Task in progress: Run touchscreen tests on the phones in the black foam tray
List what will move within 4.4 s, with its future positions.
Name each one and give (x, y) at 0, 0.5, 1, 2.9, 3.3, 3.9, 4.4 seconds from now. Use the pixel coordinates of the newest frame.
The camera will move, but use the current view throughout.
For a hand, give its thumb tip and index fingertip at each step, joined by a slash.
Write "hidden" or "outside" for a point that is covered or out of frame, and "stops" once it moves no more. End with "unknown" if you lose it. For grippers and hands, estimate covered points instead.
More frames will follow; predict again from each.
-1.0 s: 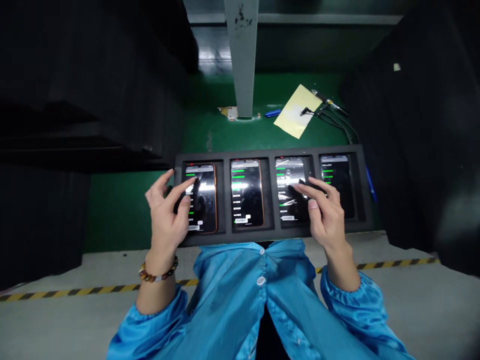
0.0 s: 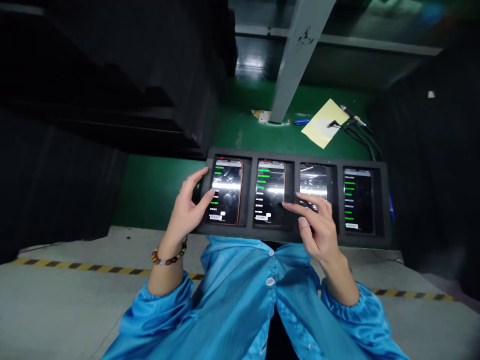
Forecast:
left hand: (213, 191)/(206, 169) (214, 184)/(209, 166) (210, 183)/(207, 167) (215, 190)/(210, 169) (211, 184)/(206, 167) (213, 167)/(206, 164) (212, 167)/(205, 162)
right hand: (302, 219)/(286, 207) (335, 215)/(321, 202) (330, 219)/(318, 204) (290, 225)/(276, 212) (375, 218)/(382, 202) (388, 215)/(389, 203) (372, 209)/(367, 191)

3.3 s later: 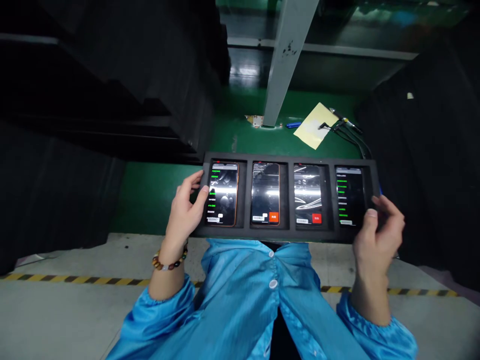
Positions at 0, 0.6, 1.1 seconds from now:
left hand: (209, 188)/(203, 171) (209, 171)/(203, 169) (209, 171)/(202, 167)
right hand: (367, 214)/(372, 197) (379, 211)/(381, 199) (364, 205)/(358, 189)

